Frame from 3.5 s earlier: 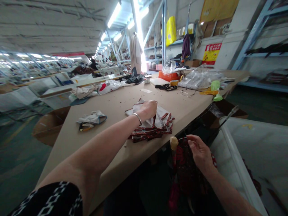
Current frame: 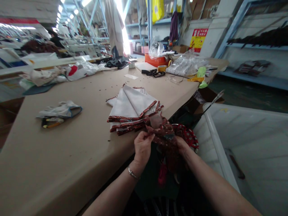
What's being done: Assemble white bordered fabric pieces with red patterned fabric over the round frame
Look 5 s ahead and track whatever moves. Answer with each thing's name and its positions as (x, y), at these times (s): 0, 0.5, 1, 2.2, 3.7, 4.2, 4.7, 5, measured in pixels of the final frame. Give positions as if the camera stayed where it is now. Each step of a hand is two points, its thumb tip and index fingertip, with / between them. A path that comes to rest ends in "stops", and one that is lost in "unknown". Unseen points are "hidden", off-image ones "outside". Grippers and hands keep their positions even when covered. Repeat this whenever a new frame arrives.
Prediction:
red patterned fabric piece with white lining: (165, 136) (163, 119) (180, 137) stops
red patterned fabric piece with white lining: (140, 101) (140, 101) (136, 96) (118, 124) (165, 134) (165, 144) (164, 132) (158, 144)
left hand: (154, 134)/(150, 138) (154, 130)/(148, 130) (157, 100)/(156, 97) (107, 149)/(112, 150) (158, 128)/(157, 131) (163, 144)/(163, 147) (159, 134)/(159, 133) (144, 149)/(144, 150)
right hand: (167, 135)/(165, 137) (168, 126)/(165, 124) (184, 128)/(184, 130) (144, 130)/(138, 123) (163, 126)/(162, 128) unknown

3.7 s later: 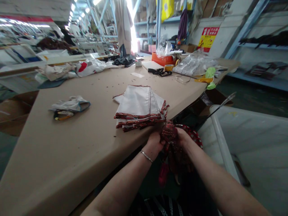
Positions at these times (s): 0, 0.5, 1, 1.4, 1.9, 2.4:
red patterned fabric piece with white lining: (169, 134) (169, 145) (168, 132) (161, 143) (198, 105) hidden
left hand: (163, 128)/(161, 130) (166, 144)/(166, 147) (164, 134)/(163, 133) (147, 147)/(148, 148) (146, 123)/(148, 120) (117, 119)/(119, 112)

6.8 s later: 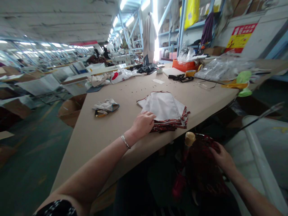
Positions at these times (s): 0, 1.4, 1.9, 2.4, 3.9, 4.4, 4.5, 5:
red patterned fabric piece with white lining: (164, 108) (189, 172) (193, 139) (191, 144) (216, 156) (206, 153) stops
red patterned fabric piece with white lining: hidden (172, 103) (172, 103) (172, 103) (172, 103) (167, 98) (167, 98) (172, 107)
left hand: (153, 120)/(156, 119) (189, 172)/(184, 181) (181, 133)/(181, 135) (182, 142)/(183, 139) (161, 116)/(161, 116) (187, 109)/(187, 106) (186, 109)/(186, 107) (177, 98)/(180, 99)

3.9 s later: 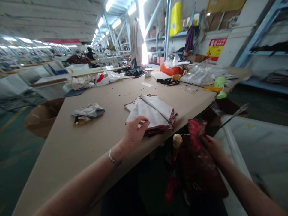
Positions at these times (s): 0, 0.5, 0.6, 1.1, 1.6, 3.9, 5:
red patterned fabric piece with white lining: (202, 156) (193, 154) (193, 154) (193, 154) (193, 154) (193, 154) hidden
red patterned fabric piece with white lining: (160, 107) (156, 102) (156, 102) (161, 111) (147, 123) (174, 138) (191, 165)
left hand: (149, 121)/(149, 122) (175, 112)/(174, 109) (174, 113)/(174, 110) (165, 103)/(167, 103) (139, 138)/(140, 143) (169, 146)/(170, 143) (142, 127)/(146, 127)
right hand: (199, 139)/(198, 142) (191, 152)/(190, 146) (189, 155)/(187, 150) (193, 150)/(189, 147) (159, 137)/(155, 125) (178, 150)/(177, 152) (195, 144)/(196, 140)

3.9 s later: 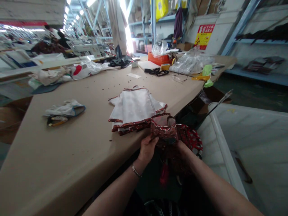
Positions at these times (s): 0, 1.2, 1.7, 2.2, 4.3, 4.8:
red patterned fabric piece with white lining: (164, 130) (181, 153) (183, 140) stops
red patterned fabric piece with white lining: (136, 107) (138, 108) (132, 113) (153, 148) (166, 138) (160, 118)
left hand: (158, 139)/(159, 136) (128, 123)/(133, 122) (123, 131)/(127, 129) (144, 156)/(142, 156) (160, 142)/(159, 137) (146, 143)/(146, 144)
right hand: (168, 141)/(168, 143) (184, 134)/(184, 130) (156, 117)/(150, 111) (160, 155)/(157, 158) unknown

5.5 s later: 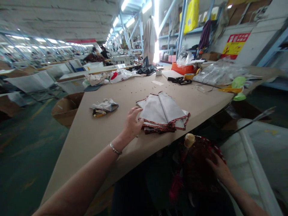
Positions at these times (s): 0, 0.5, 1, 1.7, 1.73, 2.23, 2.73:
red patterned fabric piece with white lining: (201, 165) (208, 157) stops
red patterned fabric piece with white lining: (172, 107) (172, 107) (177, 99) (176, 96) (176, 96) (160, 107) (145, 127)
left hand: (143, 118)/(146, 111) (187, 118)/(190, 117) (184, 117)/(187, 117) unknown
right hand: (206, 157)/(208, 152) (199, 161)/(196, 157) (200, 167)/(196, 164) (199, 174)/(194, 172) (199, 174)/(194, 172) (180, 157)/(176, 155) (167, 139)/(161, 129)

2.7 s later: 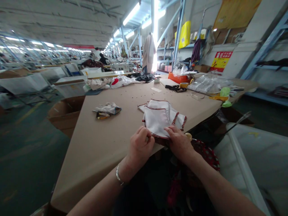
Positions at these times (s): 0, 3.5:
red patterned fabric piece with white lining: (157, 122) (191, 133)
left hand: (149, 137)/(149, 140) (185, 147)/(184, 146)
right hand: (169, 137)/(164, 129) (188, 149)/(186, 141)

